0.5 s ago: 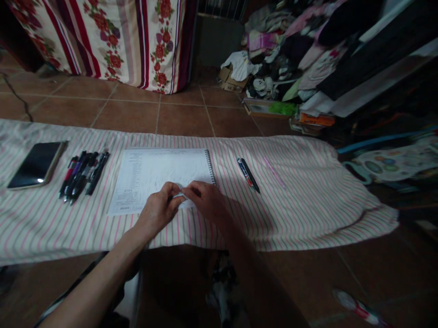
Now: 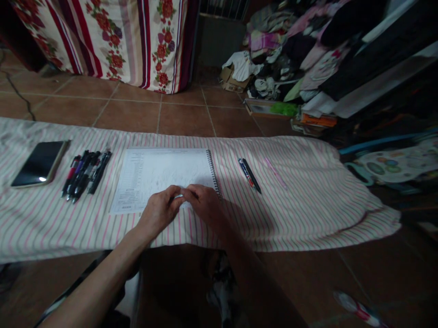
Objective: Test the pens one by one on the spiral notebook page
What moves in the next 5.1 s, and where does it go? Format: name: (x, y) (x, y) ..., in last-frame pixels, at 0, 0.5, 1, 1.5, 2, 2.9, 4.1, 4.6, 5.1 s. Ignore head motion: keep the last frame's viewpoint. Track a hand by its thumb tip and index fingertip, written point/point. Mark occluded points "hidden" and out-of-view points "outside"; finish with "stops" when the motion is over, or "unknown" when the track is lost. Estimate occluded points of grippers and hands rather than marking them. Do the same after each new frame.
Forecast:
right hand: (182, 190)/(187, 201) (187, 189)/(181, 185) (185, 193)/(181, 194) (182, 189)/(186, 199) (187, 188)/(180, 184) (186, 189)/(180, 186) (185, 188)/(183, 193) stops

